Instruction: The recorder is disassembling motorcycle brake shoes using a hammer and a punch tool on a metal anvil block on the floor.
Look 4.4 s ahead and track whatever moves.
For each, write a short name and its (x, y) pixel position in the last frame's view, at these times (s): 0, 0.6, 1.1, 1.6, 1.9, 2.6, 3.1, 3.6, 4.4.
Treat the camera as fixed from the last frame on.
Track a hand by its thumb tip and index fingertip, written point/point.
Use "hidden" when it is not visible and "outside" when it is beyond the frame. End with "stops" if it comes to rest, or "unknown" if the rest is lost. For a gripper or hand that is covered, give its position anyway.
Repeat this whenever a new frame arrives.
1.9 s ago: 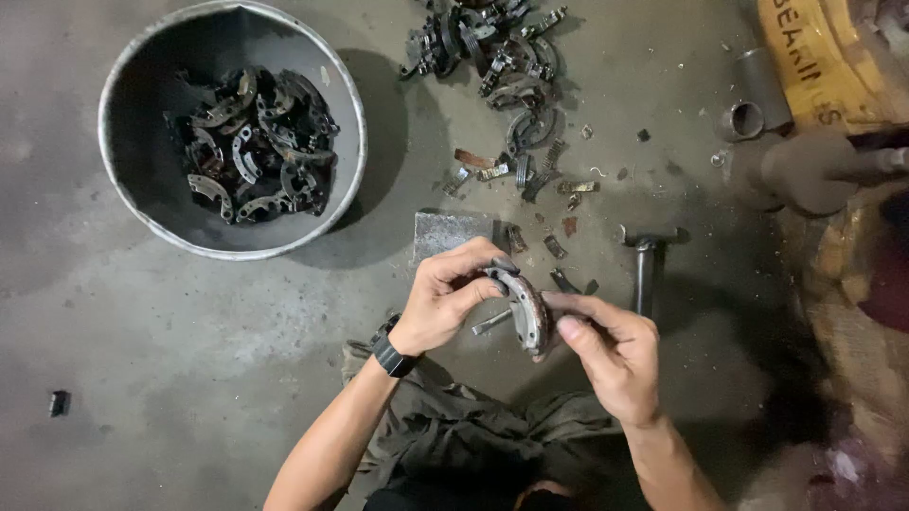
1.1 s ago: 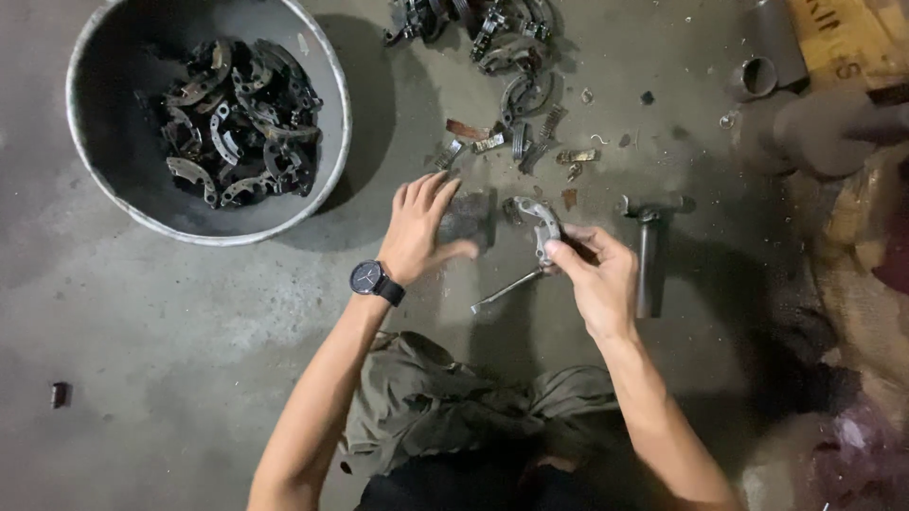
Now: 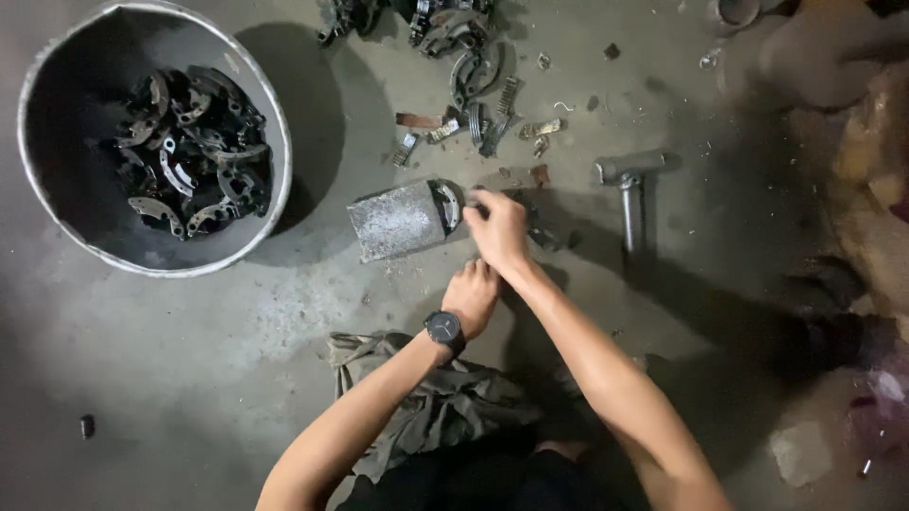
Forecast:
T-shaped steel hammer: (631, 199) (631, 199) (628, 196) (631, 233) (604, 258) (560, 257) (617, 212) (612, 199) (612, 199)
steel punch rod: (452, 231) (423, 153) (480, 203) (487, 211) (487, 215) (477, 222) (380, 162) (366, 186) (377, 188)
metal anvil block: (398, 221) (398, 221) (398, 221) (398, 221) (398, 221) (398, 221) (398, 221) (394, 200) (398, 203)
curved metal brake shoe: (449, 203) (449, 197) (449, 197) (449, 197) (449, 197) (449, 197) (449, 197) (431, 174) (428, 186)
left hand: (486, 302)/(487, 280) (436, 170)/(436, 155) (469, 213)/(474, 202) (462, 223)/(475, 213) (463, 228)/(477, 214) (467, 227)/(479, 219) (381, 179)/(375, 174) (376, 211)/(361, 186) (386, 201)/(376, 185)
right hand: (469, 212)/(471, 197) (476, 236)/(472, 202) (615, 210)/(655, 193) (608, 227)/(613, 231) (578, 254)/(579, 261) (542, 264)/(545, 244) (604, 223)/(629, 186) (429, 203)/(443, 185) (443, 214)/(460, 200)

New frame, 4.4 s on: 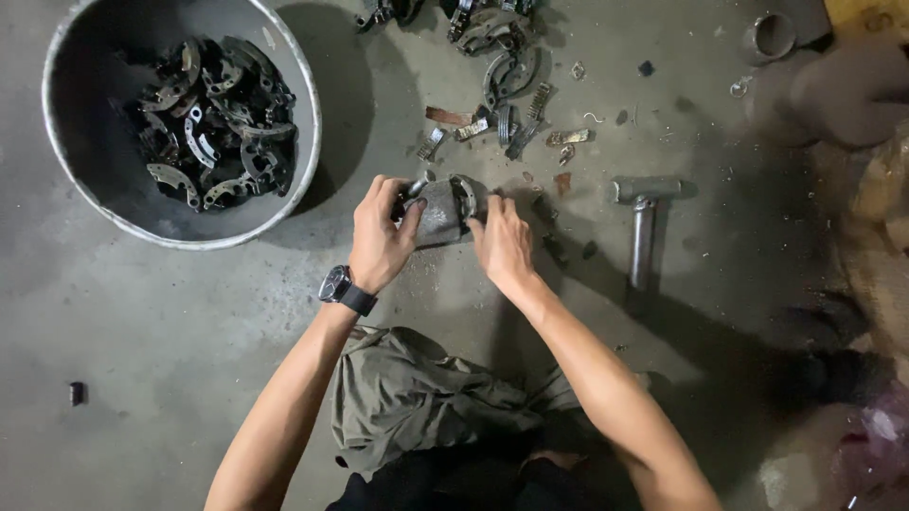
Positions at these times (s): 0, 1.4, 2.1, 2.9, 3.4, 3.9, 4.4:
T-shaped steel hammer: (643, 221) (660, 240) (604, 261) (660, 223) (648, 227) stops
steel punch rod: (412, 192) (516, 211) (526, 217) (431, 128) (405, 144) stops
curved metal brake shoe: (467, 197) (503, 178) (503, 178) (503, 178) (457, 135) (469, 207) (462, 163)
left hand: (419, 205)/(411, 188) (508, 221)/(512, 214) (499, 219)/(527, 215) (429, 145)/(425, 137) (414, 158)/(415, 154) (420, 155)/(421, 150) (421, 157)/(421, 153)
right hand: (470, 220)/(489, 206) (644, 241)/(648, 243) (580, 278)/(607, 234) (641, 238)/(672, 205) (490, 170)/(474, 145) (494, 203)/(477, 197) (455, 178)/(471, 160)

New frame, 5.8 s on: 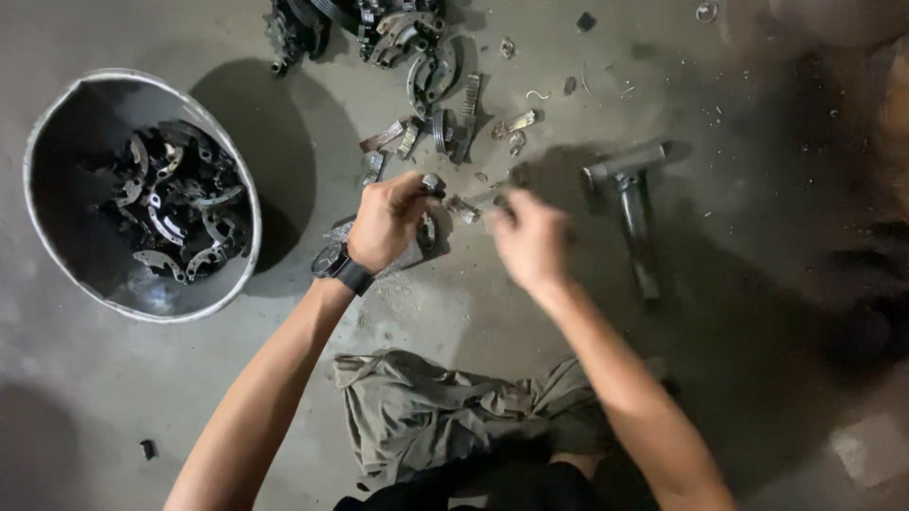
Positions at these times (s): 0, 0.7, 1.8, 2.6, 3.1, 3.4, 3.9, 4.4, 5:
T-shaped steel hammer: (632, 197) (619, 218) (534, 238) (614, 198) (609, 189) stops
steel punch rod: (429, 189) (467, 194) (461, 220) (374, 178) (338, 184) (341, 181) (390, 248) (380, 238) (358, 186)
curved metal brake shoe: (428, 231) (428, 231) (428, 231) (428, 231) (381, 252) (452, 191) (337, 280) (312, 316) (386, 244)
left hand: (430, 198)/(430, 190) (456, 208)/(461, 199) (447, 229)/(465, 209) (387, 193)/(379, 190) (358, 194)/(355, 189) (357, 194)/(355, 192) (387, 227)/(407, 196) (403, 222)/(403, 210) (371, 200)/(367, 186)
right hand: (496, 212)/(503, 190) (603, 218)/(605, 192) (519, 237)/(528, 219) (598, 214)/(623, 171) (406, 273)/(412, 253) (491, 187)/(490, 189) (481, 233)/(464, 226) (447, 256)/(437, 259) (408, 250)/(426, 260)

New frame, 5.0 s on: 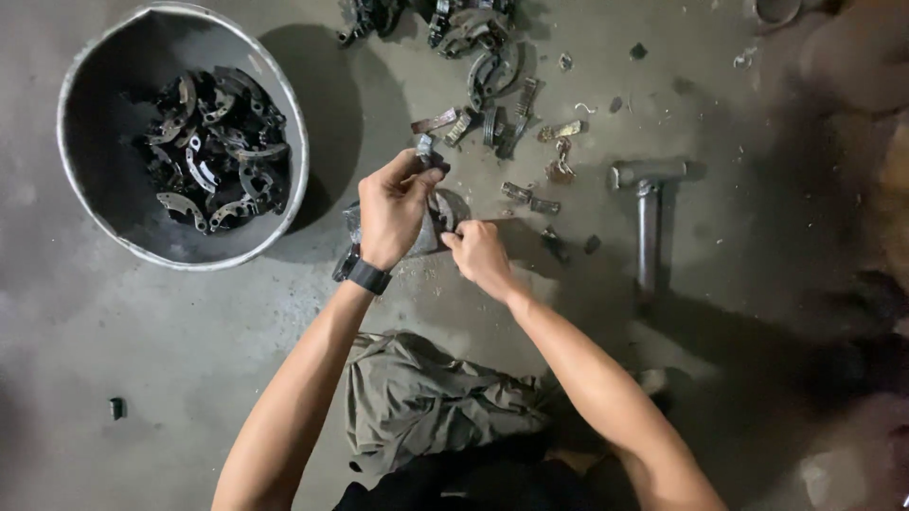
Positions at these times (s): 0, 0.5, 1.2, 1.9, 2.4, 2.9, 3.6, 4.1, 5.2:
T-shaped steel hammer: (649, 209) (649, 209) (664, 197) (662, 200) (663, 198) (658, 196) (557, 226) (553, 240) (565, 227)
steel punch rod: (426, 156) (488, 184) (499, 186) (502, 191) (505, 188) (501, 193) (479, 196) stops
left hand: (435, 172)/(434, 158) (477, 195)/(485, 186) (493, 204)/(497, 190) (492, 204)/(494, 196) (496, 203)/(493, 195) (485, 207)/(488, 197) (481, 205)/(483, 197) (481, 208)/(481, 198) (466, 212)/(470, 200)
right hand: (445, 232)/(460, 245) (591, 218)/(593, 214) (645, 221)/(684, 200) (641, 224)/(673, 208) (643, 223)/(673, 207) (651, 216)/(672, 198) (550, 254)/(562, 217) (554, 267)/(581, 224) (557, 254)/(574, 220)

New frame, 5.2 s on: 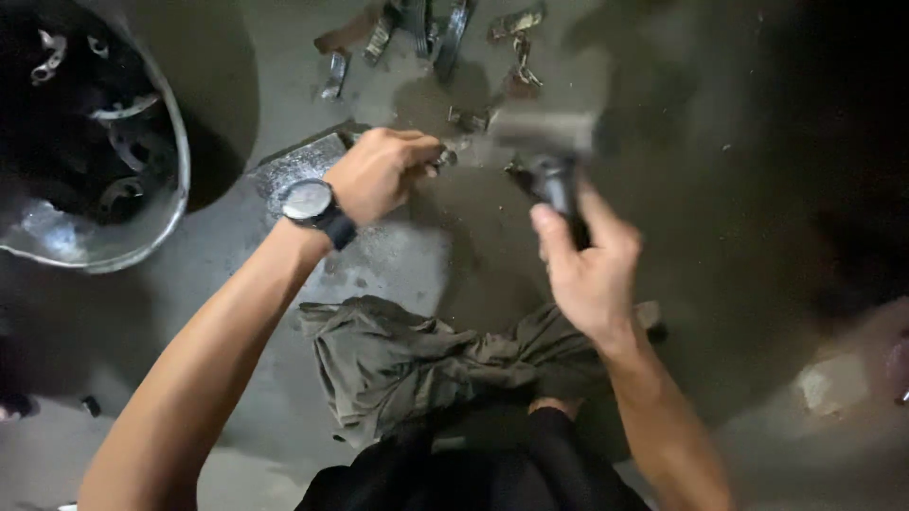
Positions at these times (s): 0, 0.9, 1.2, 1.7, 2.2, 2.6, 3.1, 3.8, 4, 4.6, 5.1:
T-shaped steel hammer: (557, 185) (790, 159) (790, 159) (790, 159) (790, 159) (790, 159) (790, 159) (692, 127) (678, 121) (654, 104) (635, 94)
steel punch rod: (440, 159) (333, 119) (337, 151) (482, 207) (458, 246) stops
metal anvil block: (301, 170) (301, 170) (301, 170) (301, 170) (301, 170) (301, 170) (301, 170) (301, 170) (301, 170) (361, 167) (440, 146)
curved metal brake shoe: hidden (377, 190) (365, 173) (645, 154) (667, 169) (620, 190) (45, 136) hidden hidden hidden hidden
curved metal brake shoe: hidden hidden hidden hidden hidden hidden (457, 7) outside outside outside outside
dark brake lining piece: hidden hidden hidden hidden hidden (653, 188) (587, 216) hidden hidden hidden hidden
left hand: (426, 173)/(429, 158) (340, 116)/(336, 108) (345, 137)/(342, 134) (467, 210)/(476, 188) (654, 214)/(671, 145) (613, 227)/(627, 177) (96, 165)/(26, 126) outside outside (359, 226)/(338, 143) (424, 27)/outside
right hand: (541, 214)/(557, 170) (403, 200)/(404, 174) (387, 179)/(392, 174) (636, 161)/(651, 147) (659, 194)/(691, 178) (635, 191)/(646, 171) (578, 222)/(573, 206) (660, 161)/(698, 147) (650, 160)/(687, 147) (640, 133)/(676, 117) (624, 131)/(662, 119)

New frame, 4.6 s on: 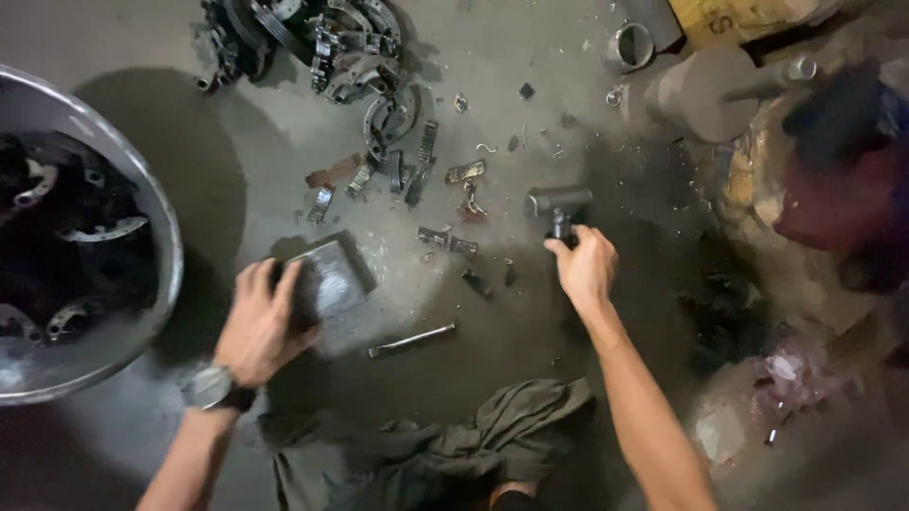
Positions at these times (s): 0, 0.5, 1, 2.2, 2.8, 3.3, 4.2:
T-shaped steel hammer: (562, 230) (548, 221) stops
metal anvil block: (325, 284) (393, 259) (393, 259) (393, 259) (354, 255) (352, 224) (347, 248)
curved metal brake shoe: (381, 122) (381, 122) (398, 167) (365, 265) (518, 285) (639, 300) (464, 280)
left hand: (312, 336)/(294, 259) (375, 162)/(352, 138) (391, 189)/(396, 160) (362, 283)/(362, 248) (349, 273)/(350, 203) (347, 278)/(339, 174) (308, 275)/(308, 221)
right hand: (549, 243)/(572, 231) (537, 241)/(563, 233) (537, 238)/(566, 227) (511, 245)/(526, 230) (501, 277)/(496, 254) (621, 305)/(618, 289) (463, 294)/(472, 268)

